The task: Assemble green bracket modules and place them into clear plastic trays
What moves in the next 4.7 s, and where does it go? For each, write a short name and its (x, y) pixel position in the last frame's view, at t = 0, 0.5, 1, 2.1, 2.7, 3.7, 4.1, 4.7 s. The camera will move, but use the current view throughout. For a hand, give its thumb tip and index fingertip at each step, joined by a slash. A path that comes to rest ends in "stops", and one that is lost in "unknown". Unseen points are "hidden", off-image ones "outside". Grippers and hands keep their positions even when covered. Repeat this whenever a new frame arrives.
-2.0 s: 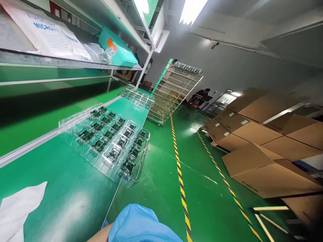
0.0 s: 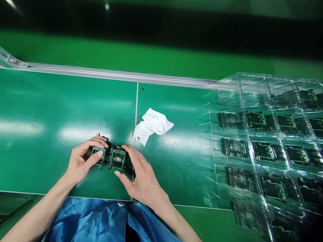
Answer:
green bracket module: (99, 155) (96, 156) (93, 164) (98, 177) (102, 177) (97, 173) (97, 175) (89, 140)
green bracket module: (118, 159) (114, 159) (104, 174) (125, 168) (124, 174) (121, 175) (122, 176) (149, 158)
left hand: (102, 153)/(103, 145) (97, 165)/(96, 141) (95, 176)/(95, 147) (98, 183)/(97, 153) (95, 186)/(96, 157) (96, 184)/(97, 153) (92, 183)/(94, 154) (76, 149)/(89, 164)
right hand: (119, 169)/(122, 145) (116, 170)/(117, 142) (105, 183)/(103, 156) (123, 183)/(129, 144) (120, 188)/(131, 151) (122, 189)/(126, 152) (121, 190)/(124, 153) (152, 173)/(142, 193)

